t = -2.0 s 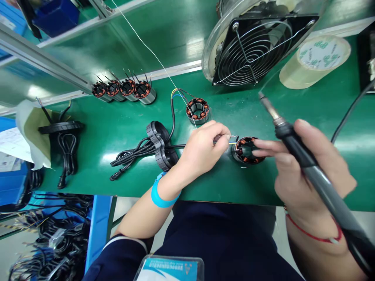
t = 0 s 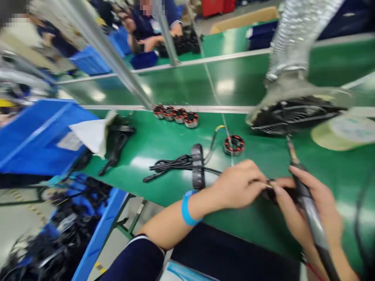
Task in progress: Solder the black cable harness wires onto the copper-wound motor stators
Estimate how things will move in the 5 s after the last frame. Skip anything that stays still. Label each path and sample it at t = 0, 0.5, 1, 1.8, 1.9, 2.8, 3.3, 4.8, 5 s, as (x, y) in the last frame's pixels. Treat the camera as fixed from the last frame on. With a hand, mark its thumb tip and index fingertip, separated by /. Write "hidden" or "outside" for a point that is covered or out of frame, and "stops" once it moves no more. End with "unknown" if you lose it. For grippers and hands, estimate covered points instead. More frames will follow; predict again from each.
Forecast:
soldering iron: (306, 199) (305, 199) (345, 266) (342, 265) (340, 263) (310, 212) (306, 208) outside outside
copper-wound motor stator: (273, 192) (281, 192) (289, 195) (289, 195) (289, 195) (285, 193) (286, 194) (289, 195) (289, 195)
black cable harness with plastic cover: (198, 166) (203, 166) (204, 166) (205, 167) (205, 167) (205, 168) (206, 168) (207, 171) (207, 172)
left hand: (269, 184)/(269, 189) (261, 185)/(263, 190) (261, 184)/(263, 190) (259, 183)/(263, 189) (259, 182)/(263, 189) (261, 183)/(263, 189) (269, 189)/(272, 194) (266, 194)/(270, 197) (266, 194)/(270, 196)
right hand: (282, 192)/(299, 170) (280, 189)/(291, 168) (308, 245)/(323, 235) (305, 240)/(319, 231) (304, 241)/(317, 230) (281, 199)/(301, 177) (277, 196)/(297, 176) (315, 259)/(328, 250) (311, 254)/(323, 244)

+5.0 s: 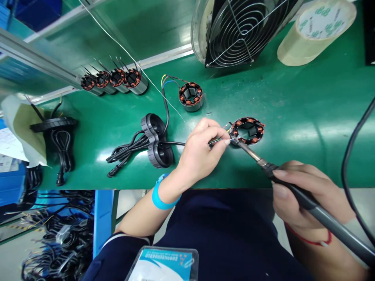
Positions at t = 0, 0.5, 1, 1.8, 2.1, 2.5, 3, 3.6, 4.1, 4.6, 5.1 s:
soldering iron: (304, 198) (300, 197) (308, 168) (260, 149) (249, 151) (246, 145) (243, 144) (243, 142) (241, 130) (250, 127) (248, 134)
copper-wound motor stator: (247, 132) (247, 132) (247, 132) (241, 133) (236, 135) (234, 131) (231, 130) (228, 128) (224, 130) (222, 152) (222, 152)
black cable harness with plastic cover: (156, 140) (156, 140) (156, 141) (153, 140) (153, 140) (152, 138) (154, 139) (149, 138) (145, 140) (143, 139) (140, 137)
left hand: (226, 141)/(229, 141) (227, 139)/(229, 141) (226, 139)/(229, 141) (218, 139)/(218, 142) (220, 132)/(217, 139) (222, 132)/(216, 139) (222, 128)/(217, 138) (216, 126)/(212, 134) (209, 125)/(210, 134) (210, 129)/(211, 138) (207, 130)/(207, 141)
right hand: (269, 181)/(275, 170) (266, 183)/(275, 172) (266, 159)/(305, 128) (240, 142)/(235, 119) (234, 144)/(223, 127) (229, 142)/(225, 118) (227, 140)/(221, 117) (225, 137)/(228, 112) (225, 127)/(217, 106) (218, 136)/(215, 111) (214, 137)/(214, 107)

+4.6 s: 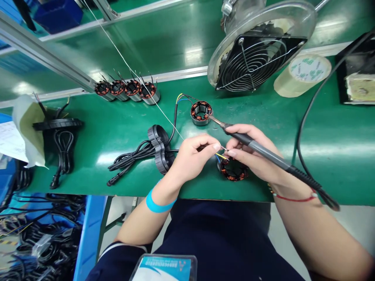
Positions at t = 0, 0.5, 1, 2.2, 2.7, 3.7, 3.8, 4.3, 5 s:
soldering iron: (258, 148) (256, 152) (254, 152) (248, 162) (238, 162) (224, 161) (225, 161) (229, 164) (231, 162)
black cable harness with plastic cover: (161, 148) (158, 147) (158, 146) (157, 147) (153, 146) (148, 146) stops
left hand: (222, 145)/(222, 152) (219, 145)/(218, 155) (221, 144)/(218, 153) (218, 156)/(220, 160) (211, 149)/(211, 159) (205, 151)/(204, 160) (204, 150)/(204, 160) (205, 152)/(206, 160) (204, 152)/(207, 156)
right hand: (229, 152)/(227, 130) (224, 152)/(226, 126) (225, 148)/(230, 126) (222, 160)/(223, 138) (221, 158)/(227, 141) (211, 159)/(212, 139) (212, 158)/(215, 139) (213, 158)/(215, 138) (215, 158)/(218, 139)

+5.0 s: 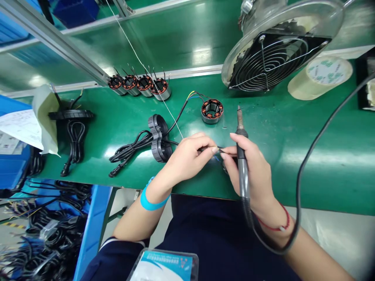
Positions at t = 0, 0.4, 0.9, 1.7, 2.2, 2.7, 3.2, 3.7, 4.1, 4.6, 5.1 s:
soldering iron: (242, 160) (237, 171) (241, 173) (246, 176) (245, 174) (245, 174) (244, 177) (244, 178) (244, 176) (248, 178) (251, 175)
copper-wound motor stator: (227, 165) (229, 169) (229, 166) (230, 166) (231, 166) (230, 165) (228, 165) (230, 165) (233, 164) (237, 165) (239, 164)
left hand: (214, 149)/(216, 154) (209, 157)/(219, 158) (215, 160)/(218, 164) (217, 162)/(219, 165) (217, 163)/(218, 167) (216, 161)/(218, 166) (216, 161)/(218, 165) (216, 162)/(221, 163) (225, 167)/(224, 167) (227, 171)/(228, 171) (217, 162)/(220, 153)
right hand: (225, 155)/(230, 137) (221, 167)/(223, 154) (225, 167)/(228, 154) (231, 172)/(229, 155) (227, 170)/(227, 153) (230, 169)/(227, 155) (229, 169)/(224, 155) (227, 171)/(226, 155) (230, 171)/(230, 155) (233, 171)/(233, 156) (233, 170)/(238, 155)

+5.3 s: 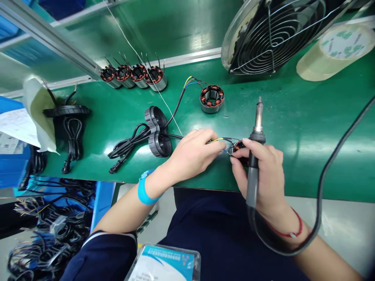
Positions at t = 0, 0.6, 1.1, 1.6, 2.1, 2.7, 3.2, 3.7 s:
soldering iron: (254, 164) (248, 158) (244, 159) (241, 158) (240, 159) (249, 157) (248, 162) (252, 160)
left hand: (218, 150)/(223, 149) (221, 149)/(222, 154) (219, 149)/(218, 156) (218, 146)/(216, 155) (216, 146)/(214, 156) (218, 147)/(214, 157) (220, 146)/(217, 156) (221, 151)/(220, 159)
right hand: (234, 157)/(240, 140) (228, 153)/(233, 134) (225, 153)/(232, 134) (224, 154)/(232, 137) (220, 156)/(230, 136) (228, 157)/(237, 136) (228, 154)/(236, 137) (231, 154)/(241, 136)

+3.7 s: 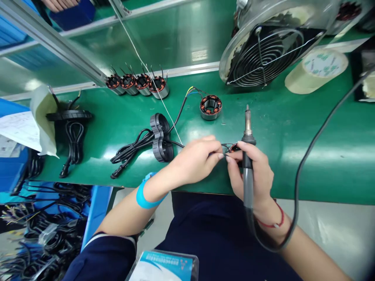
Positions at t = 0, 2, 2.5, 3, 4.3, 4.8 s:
soldering iron: (248, 164) outside hidden hidden hidden hidden
copper-wound motor stator: (236, 154) (213, 129) (213, 129) (213, 129) hidden hidden
copper-wound motor stator: (210, 108) (210, 108) (210, 108) (210, 108) hidden outside
black cable harness with plastic cover: (161, 138) (150, 131) (155, 134) (155, 134) (9, 55) outside
white and yellow paper sheets: (33, 124) (33, 124) (33, 124) outside (141, 31) (141, 31)
left hand: (220, 156)/(219, 163) (201, 122)/(202, 122) (77, 129)/(62, 122) outside outside outside
right hand: (229, 158)/(237, 142) outside unknown

